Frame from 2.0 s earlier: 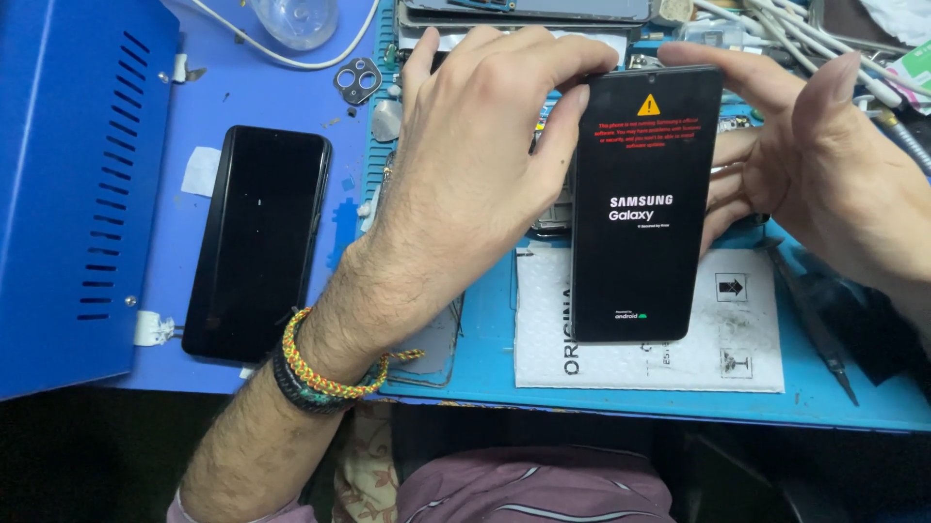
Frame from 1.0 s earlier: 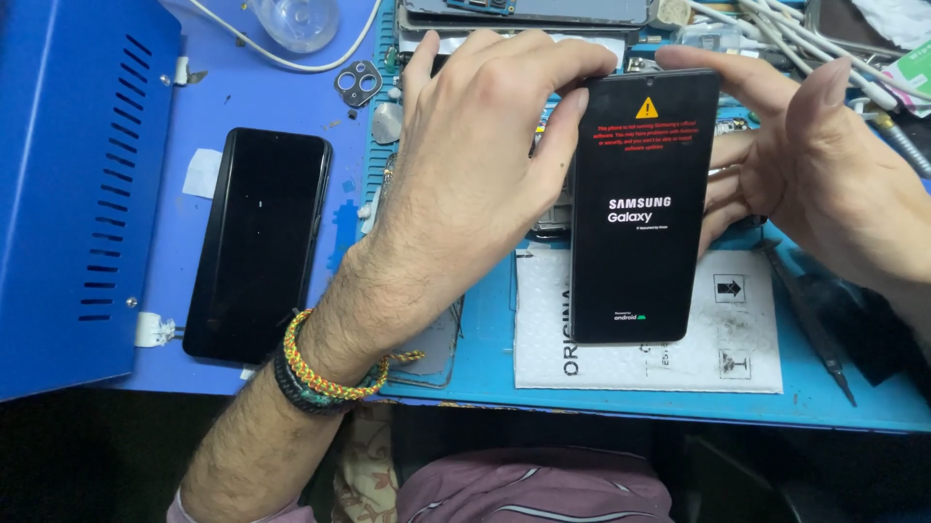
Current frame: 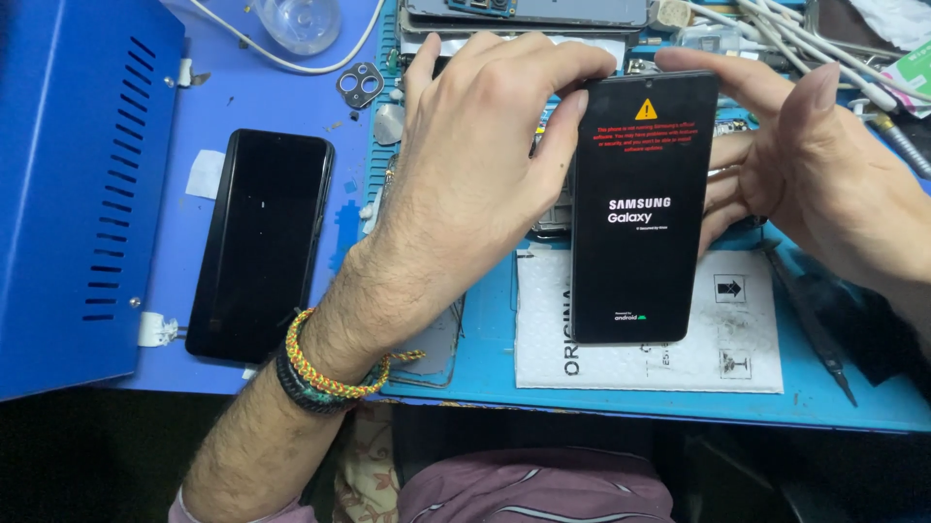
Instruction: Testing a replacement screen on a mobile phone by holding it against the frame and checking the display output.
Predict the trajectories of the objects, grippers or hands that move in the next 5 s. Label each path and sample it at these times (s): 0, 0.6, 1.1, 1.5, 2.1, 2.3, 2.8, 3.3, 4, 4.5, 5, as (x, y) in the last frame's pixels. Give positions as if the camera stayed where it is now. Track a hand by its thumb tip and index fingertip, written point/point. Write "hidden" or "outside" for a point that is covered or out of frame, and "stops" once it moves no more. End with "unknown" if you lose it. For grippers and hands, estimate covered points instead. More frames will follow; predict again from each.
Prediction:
right hand: (814, 90)/(659, 56) (808, 89)/(661, 55) (808, 88)/(659, 56) (810, 85)/(660, 55) (810, 84)/(660, 55) (809, 85)/(661, 54) (810, 89)/(660, 52) (810, 89)/(659, 53) (805, 90)/(661, 54) (796, 91)/(660, 55) (743, 134)/(669, 57)

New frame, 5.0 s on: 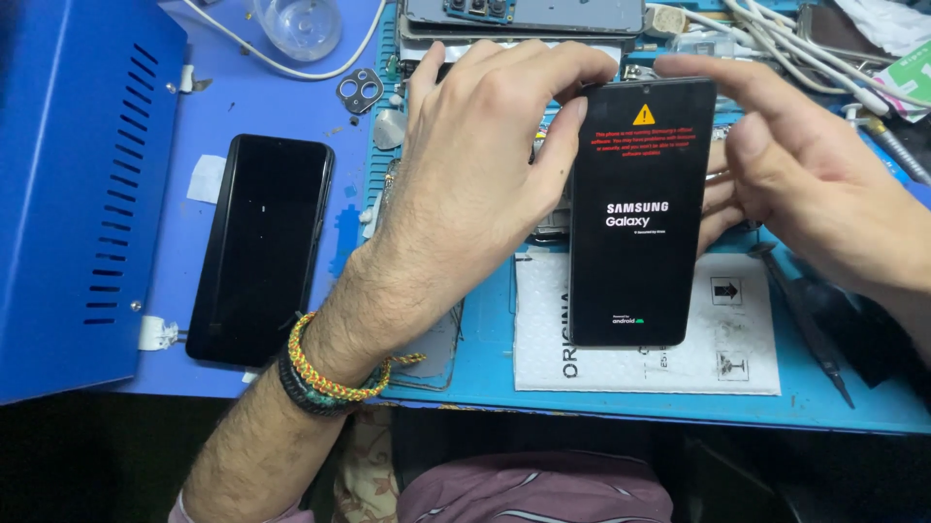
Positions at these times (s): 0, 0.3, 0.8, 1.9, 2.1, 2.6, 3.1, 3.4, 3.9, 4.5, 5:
left hand: (574, 111)/(608, 74) (574, 110)/(609, 60) (500, 126)/(566, 118) (546, 38)/(525, 27) (591, 52)/(578, 56) (574, 102)/(582, 86) (577, 109)/(590, 81) (577, 110)/(595, 84) stops
right hand: (737, 138)/(665, 63) (697, 170)/(663, 71) (708, 159)/(668, 68) (718, 141)/(663, 71) (718, 142)/(664, 72) (718, 139)/(666, 68) (773, 114)/(664, 61) (814, 95)/(660, 62) (806, 91)/(657, 67) (798, 96)/(657, 66) (786, 101)/(658, 63)

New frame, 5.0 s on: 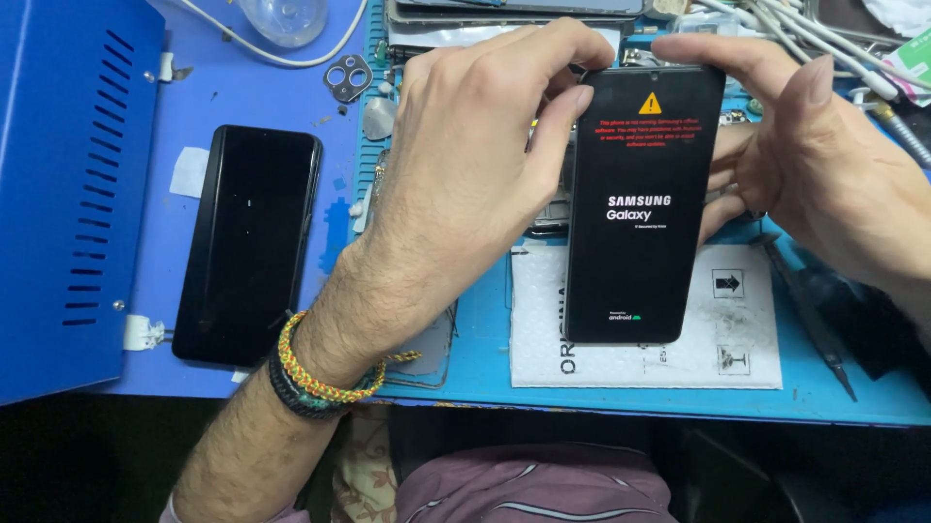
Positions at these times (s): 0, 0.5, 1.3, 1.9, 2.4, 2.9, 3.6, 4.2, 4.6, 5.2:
left hand: (576, 101)/(600, 68) (577, 100)/(599, 71) (577, 101)/(601, 75) (575, 101)/(600, 74) (576, 101)/(600, 71) (575, 103)/(600, 72) (574, 103)/(602, 73) (570, 103)/(602, 45) (572, 100)/(598, 75) (571, 100)/(598, 76)

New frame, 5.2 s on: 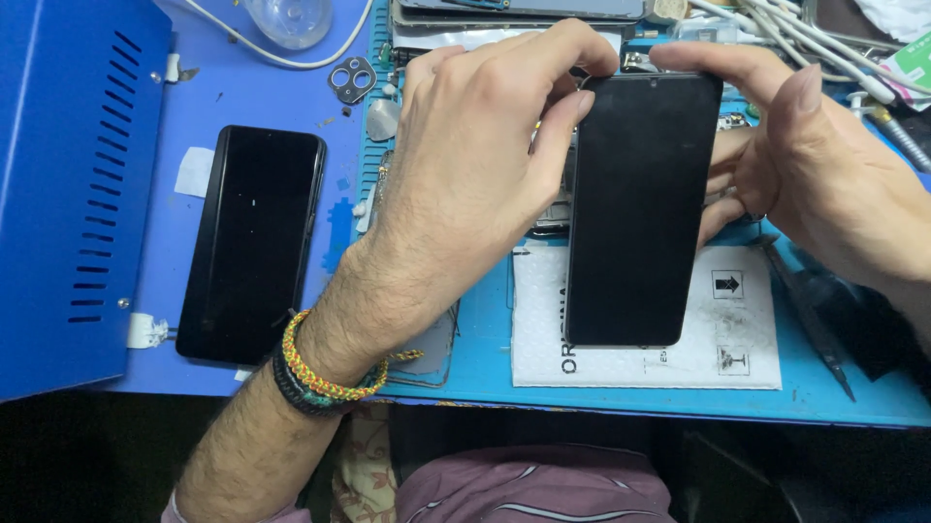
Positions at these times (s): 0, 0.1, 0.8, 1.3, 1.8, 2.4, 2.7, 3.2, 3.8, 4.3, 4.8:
left hand: (575, 103)/(601, 78) (576, 106)/(603, 79) (601, 101)/(616, 72) (610, 88)/(631, 70) (596, 91)/(626, 51) (600, 96)/(627, 59) (600, 97)/(628, 63) (601, 96)/(629, 64) (633, 150)/(629, 70) (605, 104)/(631, 66) (601, 105)/(627, 68)
right hand: (789, 90)/(657, 54) (787, 90)/(658, 55) (684, 173)/(658, 54) (645, 240)/(619, 156) (651, 233)/(618, 166) (653, 232)/(618, 164) (653, 232)/(620, 165) (655, 219)/(617, 162) (690, 143)/(648, 195) (701, 134)/(655, 194) (702, 137)/(657, 197)

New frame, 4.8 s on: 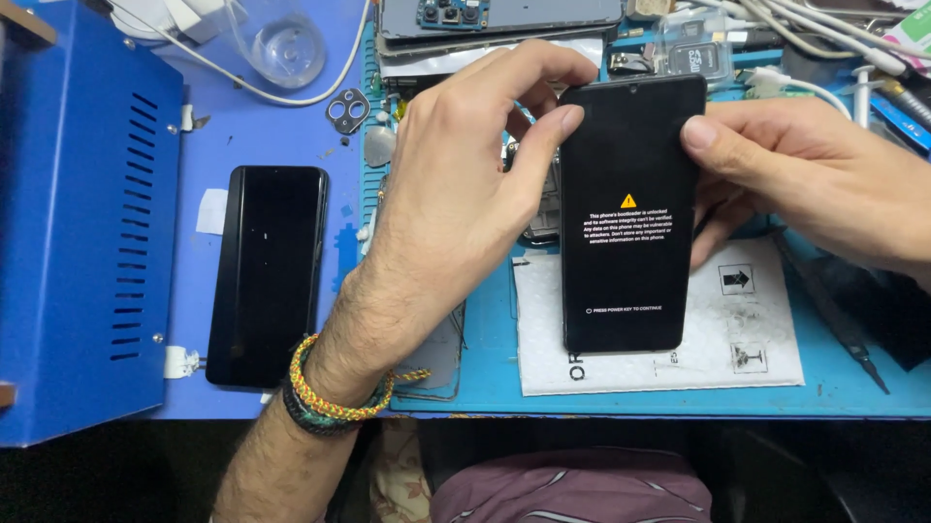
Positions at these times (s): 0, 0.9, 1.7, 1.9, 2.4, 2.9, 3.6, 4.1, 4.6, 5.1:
Samsung Galaxy phone without back cover: (628, 216) (631, 208) (630, 210) (629, 209) (631, 209) (629, 210) (710, 97) (699, 96) (679, 111) (541, 114)
left hand: (570, 117)/(590, 80) (574, 113)/(543, 115) (572, 113)/(578, 86) (573, 112)/(580, 86) (588, 123)/(584, 90) (587, 127)/(584, 88) (628, 144)/(619, 28) (660, 204)/(631, 48) (737, 254)/(642, 16) (582, 83)/(660, 32)
right hand: (688, 132)/(651, 195) (691, 132)/(639, 163) (689, 134)/(638, 159) (689, 133)/(640, 161) (691, 135)/(643, 162) (691, 135)/(644, 158) outside/(745, 6) outside/(728, 24) (832, 42)/(696, 53) outside/(736, 66)

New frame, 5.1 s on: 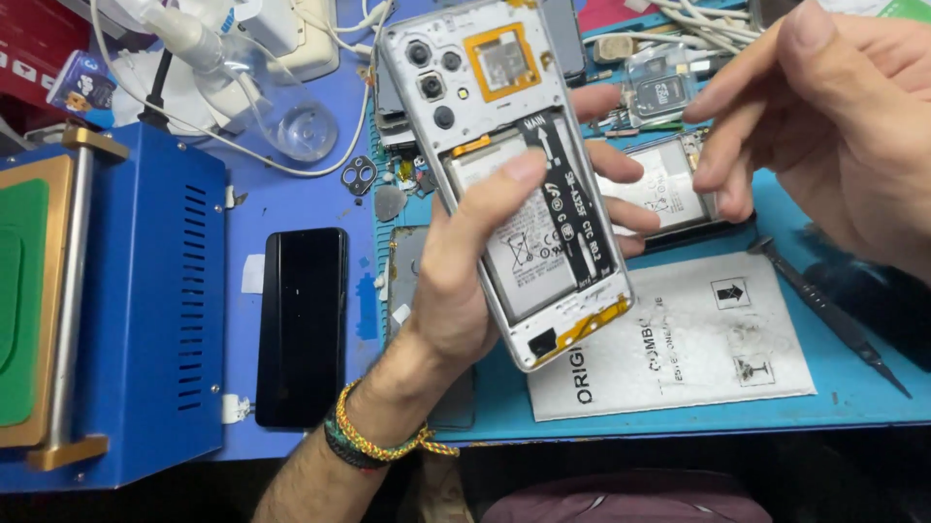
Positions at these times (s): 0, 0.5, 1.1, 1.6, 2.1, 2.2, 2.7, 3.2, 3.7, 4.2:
Samsung Galaxy phone without back cover: (509, 177) (488, 167) (516, 167) (557, 189) (629, 102) (631, 114) (626, 174) (622, 194) stops
left hand: (531, 157)/(606, 94) (529, 147)/(571, 88) (591, 169)/(591, 101) (673, 267)/(564, 104) (559, 154)/(551, 67) (560, 157)/(559, 79) (554, 149)/(525, 38) (559, 156)/(555, 72) (584, 176)/(554, 75) (553, 161)/(554, 78)
right hand: (799, 22)/(695, 102) (758, 43)/(685, 119) (682, 179)/(650, 176) (652, 321)/(639, 220) (652, 188)/(627, 100) (657, 175)/(627, 97) (658, 169)/(622, 156) (656, 172)/(615, 164) stops

